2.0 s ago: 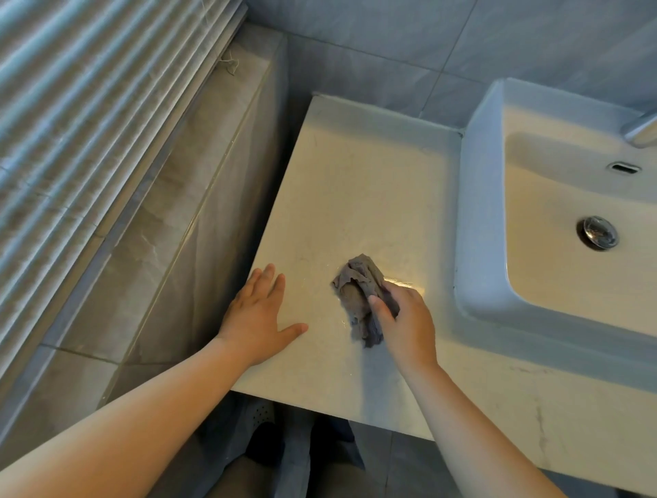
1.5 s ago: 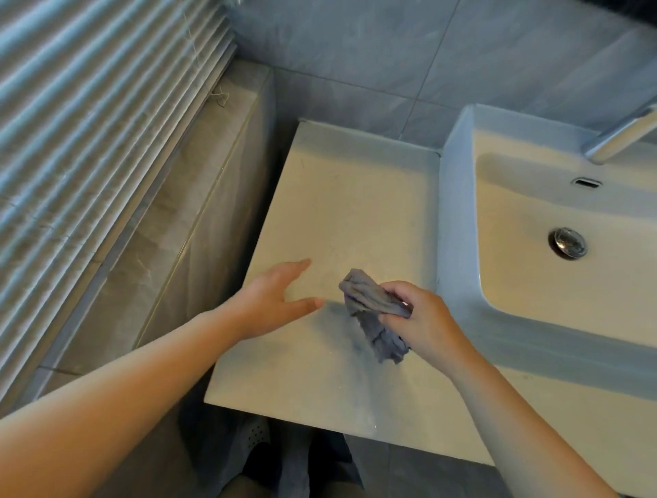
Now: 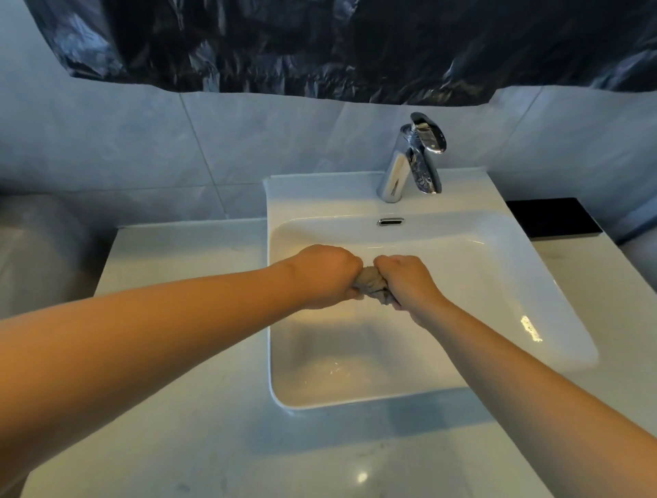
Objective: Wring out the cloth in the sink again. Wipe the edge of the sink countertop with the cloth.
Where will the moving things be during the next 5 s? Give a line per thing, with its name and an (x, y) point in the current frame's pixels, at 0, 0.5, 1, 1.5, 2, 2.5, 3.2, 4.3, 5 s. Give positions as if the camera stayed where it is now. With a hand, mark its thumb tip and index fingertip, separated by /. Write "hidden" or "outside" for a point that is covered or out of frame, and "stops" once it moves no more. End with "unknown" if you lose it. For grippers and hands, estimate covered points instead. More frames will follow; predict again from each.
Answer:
gray cleaning cloth: (372, 282) (372, 298) (367, 316) (379, 307) (378, 332) (368, 323) (322, 358) (134, 493) (232, 404)
left hand: (366, 288)/(352, 278) (376, 328)/(351, 325) (369, 326)/(352, 314) (386, 322)/(365, 316) (386, 350)/(362, 354) (363, 333)/(351, 312) (304, 331)/(298, 350) (104, 449)/(129, 458) outside
right hand: (377, 260)/(377, 281) (400, 266)/(383, 262) (368, 293)/(369, 307) (395, 269)/(386, 292) (394, 289)/(382, 323) (374, 306)/(378, 327) (353, 357)/(343, 325) outside/(128, 478) (222, 416)/(237, 380)

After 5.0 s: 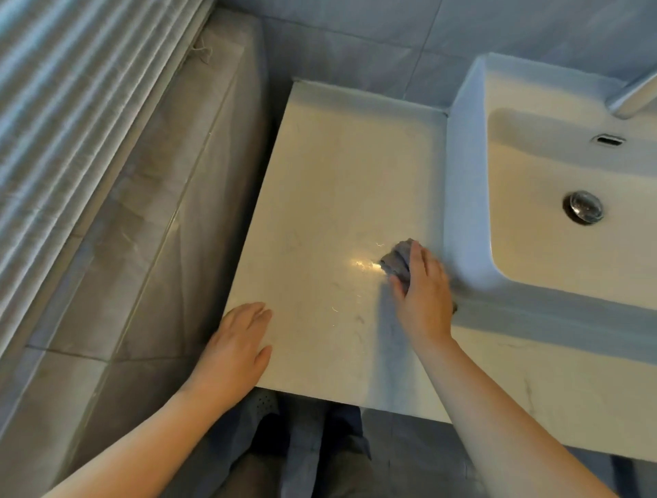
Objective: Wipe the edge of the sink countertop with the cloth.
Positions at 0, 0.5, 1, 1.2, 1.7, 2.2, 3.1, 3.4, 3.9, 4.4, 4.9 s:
gray cleaning cloth: (407, 269) (378, 257) (339, 281) (360, 243) (284, 269) (258, 237) (268, 330) (339, 274) (276, 330) (410, 287) (297, 347)
left hand: (267, 350)/(266, 314) (264, 346)/(265, 317) (262, 351)/(261, 319) (248, 354)/(245, 323) (240, 360)/(230, 320) (238, 364)/(230, 325) (207, 405)/(194, 366) (253, 409)/(231, 364) (258, 414)/(238, 364) (261, 419)/(239, 365) (261, 420)/(239, 364)
right hand: (396, 276)/(414, 250) (368, 261)/(371, 244) (342, 282)/(340, 260) (364, 247)/(357, 233) (287, 280)/(278, 262) (266, 239)/(257, 227) (267, 321)/(254, 309) (346, 278)/(334, 265) (282, 337)/(271, 324) (415, 291)/(409, 276) (306, 345)/(299, 330)

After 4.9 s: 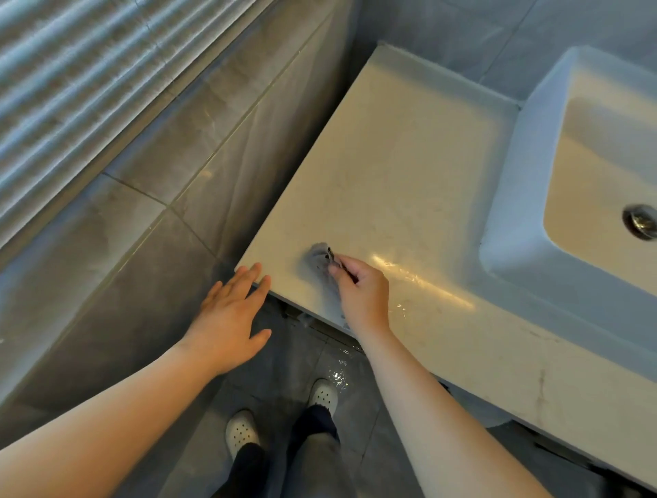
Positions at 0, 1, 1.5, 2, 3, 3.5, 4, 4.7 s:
gray cleaning cloth: (325, 266) (308, 323) (422, 261) (261, 284) (238, 302) (468, 273) (326, 248) (590, 261)
left hand: (275, 323)/(267, 268) (268, 328)/(268, 268) (269, 328)/(268, 268) (213, 356)/(202, 319) (188, 372)/(179, 348) (273, 345)/(267, 316) (262, 343)/(252, 318) (504, 205)/(495, 201)
right hand: (335, 266)/(332, 252) (315, 313)/(310, 298) (422, 267)/(415, 260) (265, 283)/(261, 270) (246, 302)/(234, 287) (472, 275)/(468, 269) (324, 256)/(321, 240) (604, 219)/(586, 249)

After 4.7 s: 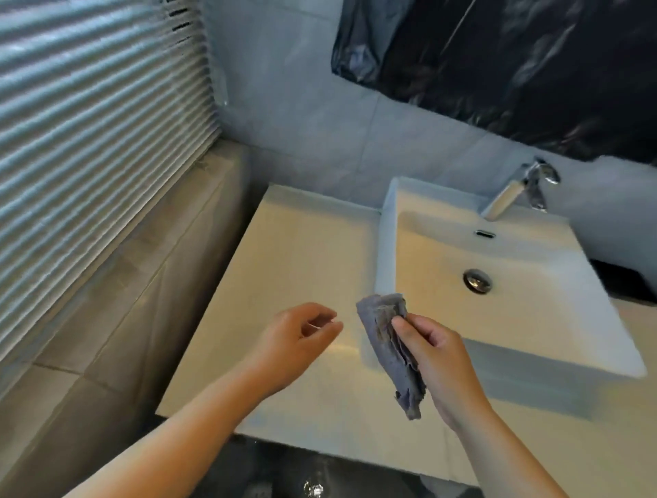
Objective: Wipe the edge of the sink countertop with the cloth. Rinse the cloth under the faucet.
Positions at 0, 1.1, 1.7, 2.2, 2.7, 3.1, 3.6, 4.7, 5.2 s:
gray cleaning cloth: (392, 347) (571, 280) (541, 262) (534, 263) (499, 263) (506, 258) (518, 252) stops
left hand: (338, 319)/(338, 314) (547, 251)/(544, 260) (575, 214)/(559, 233) (552, 236)/(504, 244) (504, 219)/(496, 231) (511, 218)/(507, 230) (525, 214)/(523, 222) (513, 217)/(517, 228) (500, 218)/(496, 228)
right hand: (393, 318)/(388, 340) (617, 259)/(612, 278) (553, 262)/(550, 257) (557, 239)/(555, 237) (565, 177)/(555, 182) (574, 188)/(565, 185) (527, 244)/(508, 251) (534, 235)/(526, 230) (541, 235)/(527, 244)

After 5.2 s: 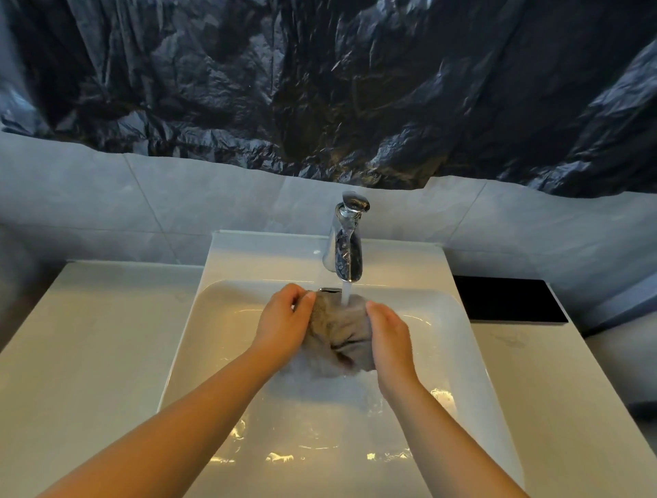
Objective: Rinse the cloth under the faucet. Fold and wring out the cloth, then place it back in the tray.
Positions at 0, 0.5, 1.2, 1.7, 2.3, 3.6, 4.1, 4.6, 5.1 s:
gray cleaning cloth: (337, 334) (343, 358) (336, 336) (343, 333) (341, 351) (330, 340) (292, 357) (281, 383) (302, 431)
chrome faucet lever: (356, 202) (356, 202) (356, 202) (356, 202) (356, 202) (356, 202) (353, 206) (352, 220) (352, 220)
left hand: (311, 289)/(311, 301) (330, 294)/(351, 320) (324, 306)/(336, 324) (315, 292)/(306, 322) (331, 299)/(347, 321) (314, 291)/(322, 317) (283, 304)/(290, 326) (269, 319)/(286, 341) (295, 399)/(284, 392)
right hand: (368, 304)/(355, 317) (352, 302)/(349, 326) (356, 295)/(346, 305) (375, 301)/(366, 317) (361, 297)/(356, 320) (380, 297)/(370, 305) (355, 236)/(355, 207) (316, 367)/(312, 344) (357, 363)/(347, 383)

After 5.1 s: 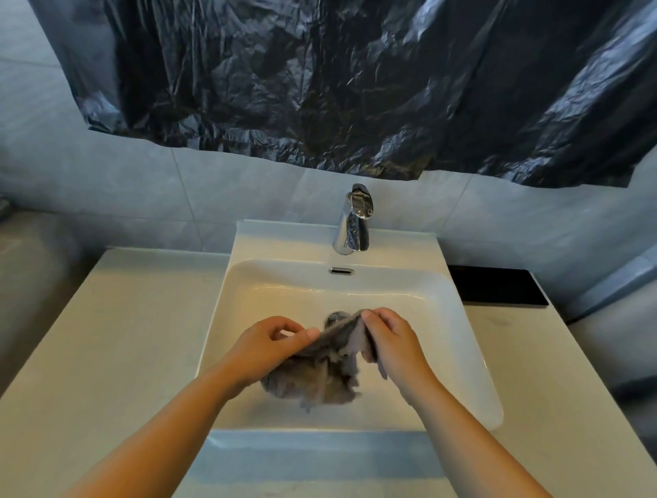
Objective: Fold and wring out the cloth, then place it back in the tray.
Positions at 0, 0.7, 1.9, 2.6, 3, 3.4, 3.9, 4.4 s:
gray cleaning cloth: (323, 361) (316, 344) (359, 360) (354, 335) (363, 313) (363, 312) (356, 280) (346, 384)
left hand: (319, 333)/(308, 335) (328, 299)/(327, 309) (319, 366)/(309, 348) (336, 319)/(313, 311) (319, 287)/(313, 309) (294, 307)/(300, 297) (293, 241)/(299, 248) (284, 376)/(288, 383)
right hand: (367, 310)/(358, 328) (358, 338)/(355, 330) (379, 278)/(363, 281) (376, 255)/(376, 272) (393, 252)/(392, 266) (409, 245)/(408, 263) (432, 236)/(435, 255) (403, 386)/(403, 395)

